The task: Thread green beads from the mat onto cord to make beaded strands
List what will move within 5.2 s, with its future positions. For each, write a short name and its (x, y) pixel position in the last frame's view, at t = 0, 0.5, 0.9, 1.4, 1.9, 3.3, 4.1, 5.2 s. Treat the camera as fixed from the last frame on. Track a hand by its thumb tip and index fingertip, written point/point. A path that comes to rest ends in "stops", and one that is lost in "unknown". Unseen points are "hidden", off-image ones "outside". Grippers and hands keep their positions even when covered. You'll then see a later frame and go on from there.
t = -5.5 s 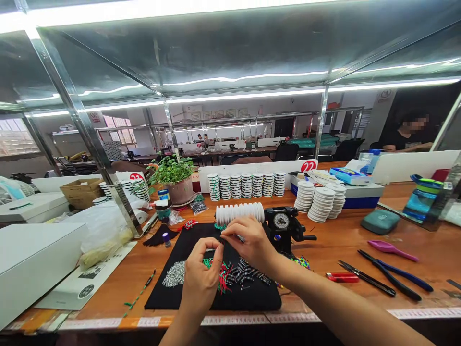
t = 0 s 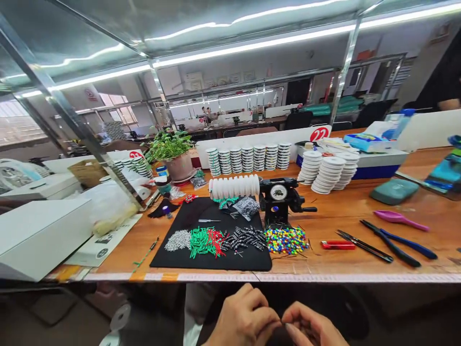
thin dark cord: hidden hidden hidden (290, 287) (269, 307) (271, 311) (275, 309) (275, 318)
green bead cluster on wire loops: hidden hidden hidden (273, 285) (265, 301) (262, 319) (272, 330) (273, 326)
left hand: (282, 321)/(276, 321) (235, 226)/(240, 226) (235, 214)/(235, 213) (282, 297)/(272, 292) (271, 303)/(265, 310) (274, 319)/(266, 335) (288, 339)/outside (292, 341)/(278, 340)

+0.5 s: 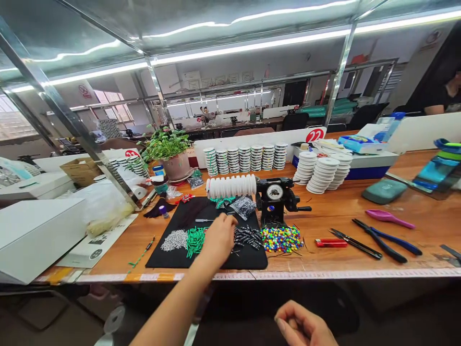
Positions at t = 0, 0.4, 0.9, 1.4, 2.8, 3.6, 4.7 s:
thin dark cord: hidden hidden (284, 285) (264, 305) (266, 309) (269, 307) (270, 316)
green bead cluster on wire loops: hidden hidden (267, 283) (260, 299) (257, 317) (266, 328) (267, 324)
left hand: (231, 225)/(237, 225) (232, 214)/(232, 213) (276, 295)/(266, 290) (266, 301)/(260, 309) (268, 317)/(260, 332) (282, 335)/(268, 345) (285, 338)/(272, 337)

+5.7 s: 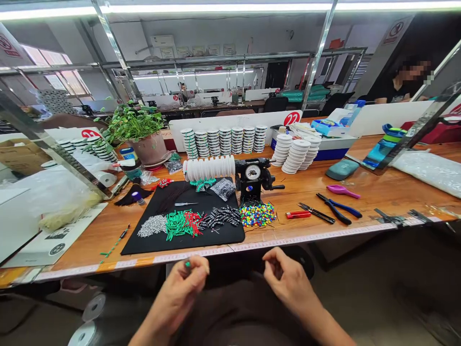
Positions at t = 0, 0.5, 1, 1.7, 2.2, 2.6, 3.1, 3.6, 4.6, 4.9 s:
thin dark cord: (238, 259) (238, 272) (248, 261) (239, 276) (238, 286) (242, 271) (236, 272) (236, 259) (230, 261) (225, 265)
green bead cluster on wire loops: (188, 265) (224, 270) (231, 275) (235, 282) (238, 291) (229, 287) (219, 278) (183, 263) (176, 260) (172, 258)
left hand: (210, 268)/(207, 279) (236, 279)/(235, 272) (236, 279)/(230, 289) (243, 282)/(232, 291) (247, 290)/(235, 300) (253, 299)/(244, 280) (233, 275)/(233, 283) (203, 264)/(202, 273) (194, 263)/(190, 273) (192, 259)/(189, 268)
right hand: (266, 265)/(263, 268) (243, 274)/(240, 279) (253, 258)/(253, 266) (241, 272)/(239, 279) (237, 288)/(236, 291) (241, 268)/(243, 277) (241, 277)/(233, 269) (271, 260)/(268, 263) (270, 269)/(270, 281) (261, 273)/(256, 278)

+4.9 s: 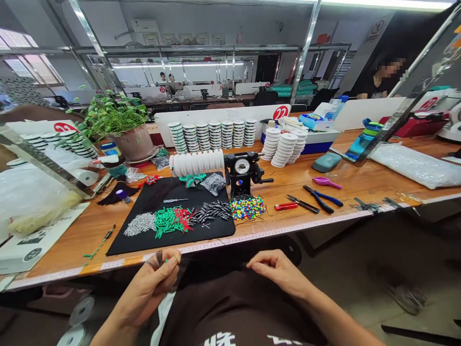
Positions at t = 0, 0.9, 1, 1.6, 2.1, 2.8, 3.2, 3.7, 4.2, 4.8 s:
thin dark cord: (215, 260) (225, 279) (229, 271) (230, 266) (231, 261) (233, 261) (235, 262) (235, 261) (234, 261) (230, 267)
green bead cluster on wire loops: (159, 258) (208, 279) (204, 274) (194, 267) (186, 261) (207, 266) (210, 266) (211, 267) (211, 267) (203, 271)
green tube bead: hidden hidden hidden hidden (213, 255) (229, 262) (230, 265) (231, 266) (232, 266) hidden
left hand: (180, 257)/(178, 266) (222, 282)/(226, 285) (216, 277)/(217, 271) (158, 242)/(158, 248) (209, 257)/(204, 265) (227, 264)/(217, 281) (228, 266)/(214, 282) (229, 268)/(214, 283) (230, 268)/(218, 284) (225, 264)/(225, 273)
right hand: (250, 265)/(246, 270) (226, 280)/(226, 287) (231, 270)/(234, 280) (225, 274)/(234, 284) (236, 261)/(236, 267) (241, 261)/(239, 273) (243, 263)/(240, 273) (243, 263)/(240, 273) (238, 262)/(235, 269) (235, 267)/(238, 273)

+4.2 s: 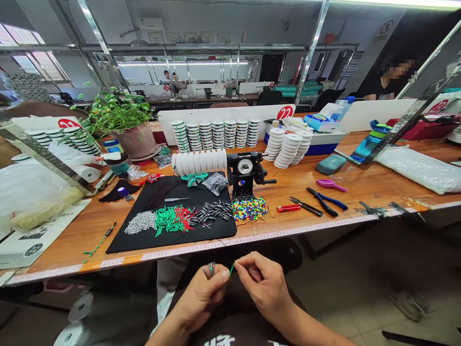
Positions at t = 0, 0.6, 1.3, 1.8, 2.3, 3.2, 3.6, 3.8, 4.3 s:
thin dark cord: (234, 263) (230, 268) hidden hidden hidden (228, 266) (228, 272) (229, 272) (233, 271)
green bead cluster on wire loops: (211, 268) (203, 273) (215, 263) (213, 272) (216, 273) (224, 274) (226, 277) (227, 280) (217, 280)
green tube bead: (232, 268) hidden hidden hidden hidden hidden (284, 276) (283, 276) (280, 278)
left hand: (231, 270)/(218, 286) (225, 266)/(225, 275) (220, 265)/(223, 245) (223, 269)/(228, 265) (221, 275)/(226, 276) (225, 268)/(221, 285) (228, 271)/(223, 287) (230, 272)/(224, 288) (232, 281)/(229, 279)
right hand: (238, 264)/(236, 271) (236, 269)/(238, 276) (239, 251)/(240, 259) (233, 259)/(237, 267) (234, 262)/(235, 271) (233, 263)/(231, 269) (230, 269)/(228, 275) (227, 274)/(225, 277) (234, 259)/(236, 267)

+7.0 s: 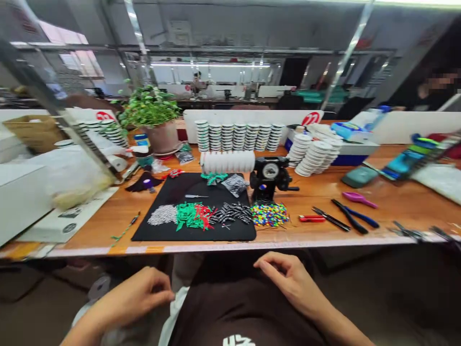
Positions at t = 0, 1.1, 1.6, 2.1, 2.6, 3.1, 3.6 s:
green bead cluster on wire loops: hidden hidden hidden hidden hidden (221, 177) (257, 244)
right hand: (259, 261)/(255, 272) (241, 275)/(238, 263) (246, 275)/(241, 279) (245, 287)/(247, 295) (242, 282)/(243, 288) (246, 273)/(244, 281) (270, 273)/(266, 277)

